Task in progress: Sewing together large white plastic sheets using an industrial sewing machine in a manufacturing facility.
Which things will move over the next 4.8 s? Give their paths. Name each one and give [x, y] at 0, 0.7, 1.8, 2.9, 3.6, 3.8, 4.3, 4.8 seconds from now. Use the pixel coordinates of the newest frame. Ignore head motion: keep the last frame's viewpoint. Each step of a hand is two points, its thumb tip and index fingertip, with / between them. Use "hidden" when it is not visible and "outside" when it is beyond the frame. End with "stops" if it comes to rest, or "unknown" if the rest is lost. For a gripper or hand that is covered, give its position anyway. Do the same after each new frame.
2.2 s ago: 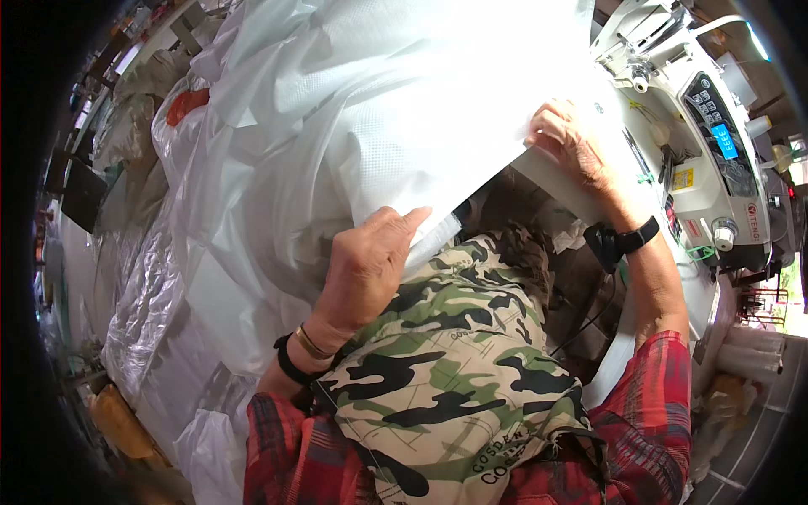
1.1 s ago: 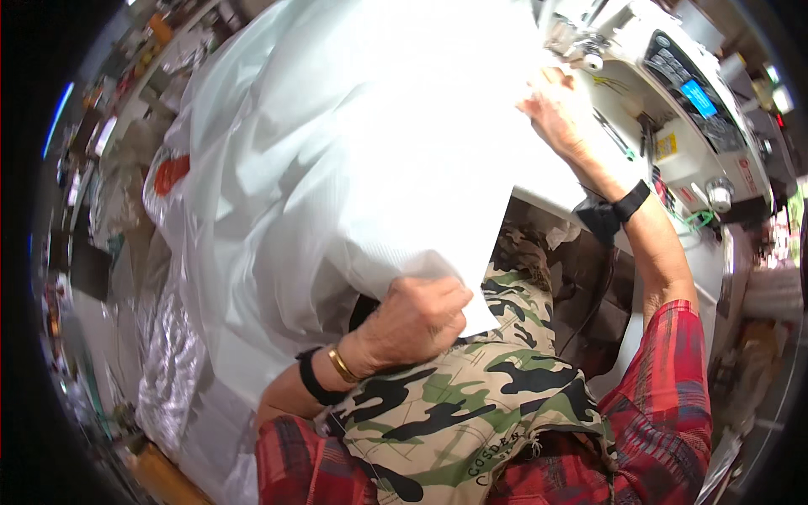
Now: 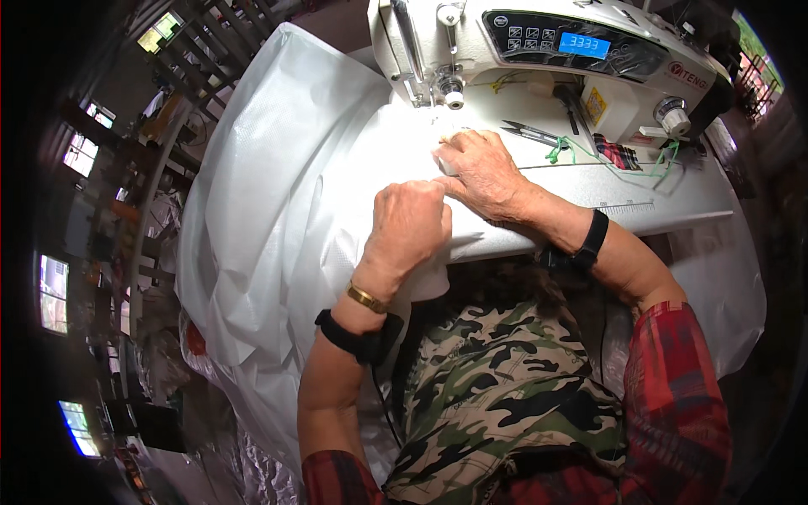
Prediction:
large white plastic sheet with clear liner: [303, 215] [303, 244] [336, 302] [322, 256] [329, 286] [333, 287] [340, 282] [330, 286]
left hand: [440, 203]/[432, 206] [413, 339]/[382, 323] [307, 480]/[277, 467] [200, 379]/[202, 360] [413, 375]/[415, 373] [374, 372]/[381, 368] [350, 360]/[348, 357] [349, 350]/[349, 358]
right hand: [437, 183]/[443, 161] [471, 203]/[480, 189] [554, 218]/[557, 191] [442, 422]/[422, 416] [441, 453]/[439, 438] [461, 263]/[455, 237] [449, 294]/[446, 296] [457, 355]/[446, 357]

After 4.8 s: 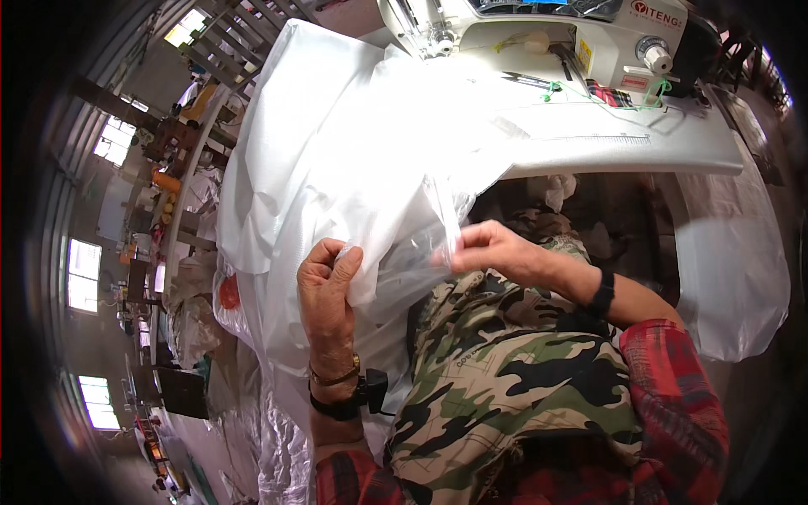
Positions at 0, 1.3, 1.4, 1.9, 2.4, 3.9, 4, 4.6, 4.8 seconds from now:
large white plastic sheet with clear liner: [343, 189] [343, 204] [342, 203] [338, 212] [338, 220] [343, 213] [345, 211] [342, 195] [338, 190]
left hand: [354, 246]/[353, 254] [410, 261]/[408, 250] [426, 266]/[418, 253] [405, 272]/[404, 252] [442, 274]/[436, 263] [439, 251]/[446, 254] [439, 251]/[445, 253] [435, 243]/[438, 228] [431, 235]/[428, 203]
right hand: [455, 265]/[447, 269] [464, 280]/[458, 272] [460, 295]/[446, 279] [469, 286]/[468, 291] [454, 303]/[459, 298] [457, 264]/[457, 276] [456, 264]/[457, 277] [516, 155]/[520, 156] [510, 141]/[514, 148]

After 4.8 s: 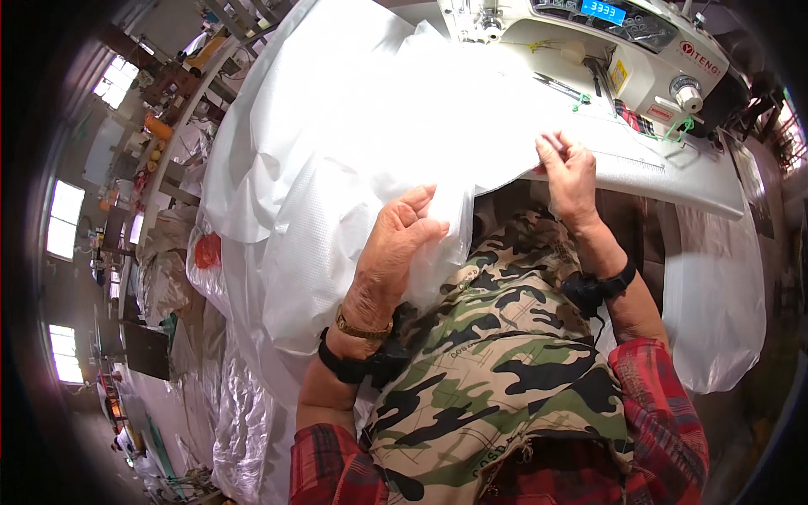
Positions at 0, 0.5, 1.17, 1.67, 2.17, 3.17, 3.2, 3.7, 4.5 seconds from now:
large white plastic sheet with clear liner: [347, 158] [335, 175] [318, 188] [319, 162] [323, 147] [313, 148] [313, 150] [319, 142] [324, 133]
left hand: [442, 222]/[439, 189] [452, 222]/[457, 179] [455, 223]/[462, 182] [456, 160]/[455, 176] [447, 165]/[447, 178] [461, 200]/[453, 206] [459, 199]/[452, 205] [451, 209]/[452, 214] [452, 215]/[440, 183]
right hand: [534, 142]/[535, 150] [480, 171]/[481, 160] [477, 178]/[472, 170] [472, 189]/[461, 170] [467, 195]/[462, 163] [473, 235]/[470, 228] [472, 220]/[466, 213] [476, 198]/[451, 198] [463, 206]/[458, 200]

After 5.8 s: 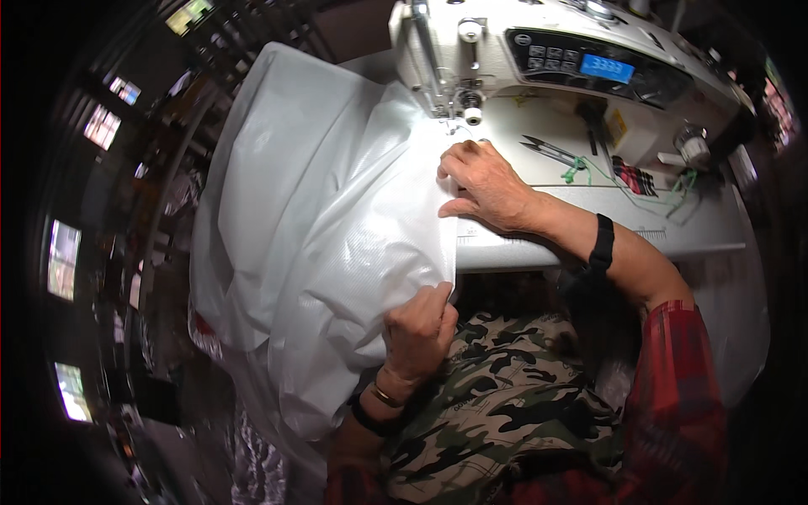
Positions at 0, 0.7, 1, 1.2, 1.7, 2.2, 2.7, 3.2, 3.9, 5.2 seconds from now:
large white plastic sheet with clear liner: [328, 240] [321, 213] [316, 212] [316, 217] [316, 215] [309, 220] [306, 221] [289, 226] [287, 233] [319, 222]
left hand: [444, 306]/[448, 288] [456, 224]/[446, 230] [452, 178]/[444, 183] [444, 204]/[441, 197] [452, 205]/[448, 203] [450, 180]/[447, 180] [451, 175]/[451, 176] [453, 174]/[452, 178] [454, 169]/[453, 174] [282, 194]/[272, 189]
right hand: [443, 217]/[449, 184] [458, 192]/[461, 171] [463, 174]/[459, 162] [464, 169]/[459, 161] [466, 169]/[462, 163] [468, 168]/[464, 163] [470, 169]/[464, 159] [473, 173]/[464, 159] [477, 165]/[472, 153] [448, 193]/[446, 188]

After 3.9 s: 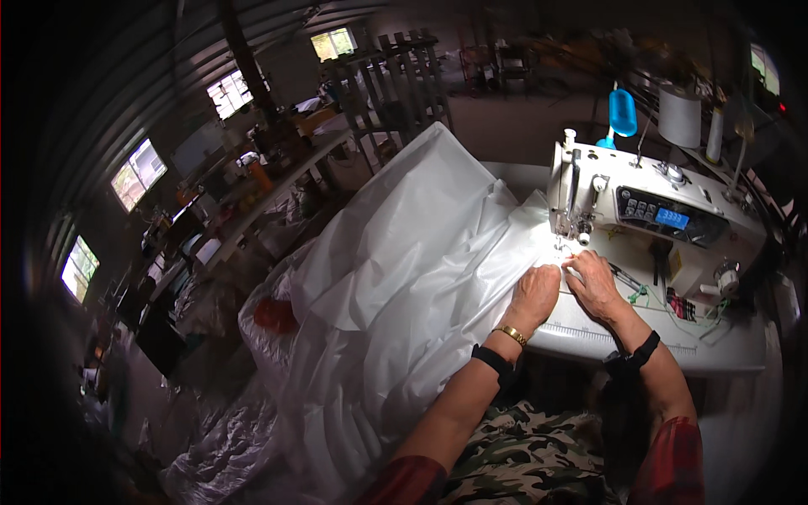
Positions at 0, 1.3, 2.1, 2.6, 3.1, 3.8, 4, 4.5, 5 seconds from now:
large white plastic sheet with clear liner: [404, 278] [432, 282] [411, 339] [392, 334] [377, 329] [356, 341] [375, 350] [415, 366] [410, 373]
left hand: [551, 276]/[548, 281] [403, 248]/[395, 239] [328, 326]/[324, 311] [445, 454]/[441, 430] [331, 414]/[302, 390] [212, 300]/[184, 281] [285, 377]/[273, 368] [469, 458]/[465, 438] [483, 463]/[491, 450]
right hand: [568, 277]/[567, 267] [543, 292]/[542, 289] [506, 404]/[508, 382] [405, 378]/[398, 376] [450, 358]/[450, 341] [474, 481]/[465, 476] [503, 436]/[486, 430] [503, 392]/[504, 404] [506, 386]/[497, 390]

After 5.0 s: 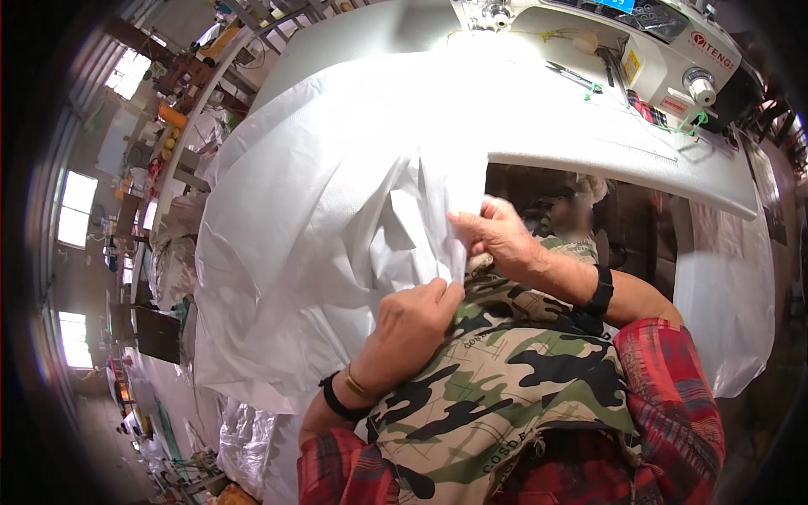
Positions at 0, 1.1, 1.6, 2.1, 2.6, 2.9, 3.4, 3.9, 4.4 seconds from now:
large white plastic sheet with clear liner: [335, 221] [361, 208] [350, 216] [356, 211] [359, 197] [359, 196] [360, 198] [360, 204] [356, 205]
left hand: [451, 311]/[456, 292] [426, 300]/[402, 292] [399, 226]/[384, 216] [367, 254]/[373, 243] [413, 223]/[395, 212] [394, 199]/[388, 199] [341, 126]/[347, 142] [375, 130]/[368, 142] [380, 135]/[375, 148]
right hand: [451, 207]/[445, 216] [480, 257]/[485, 271] [498, 244]/[507, 242] [479, 254]/[484, 249] [403, 272]/[398, 263] [419, 237]/[417, 228] [483, 87]/[458, 67] [460, 107]/[448, 95] [463, 177]/[452, 159]

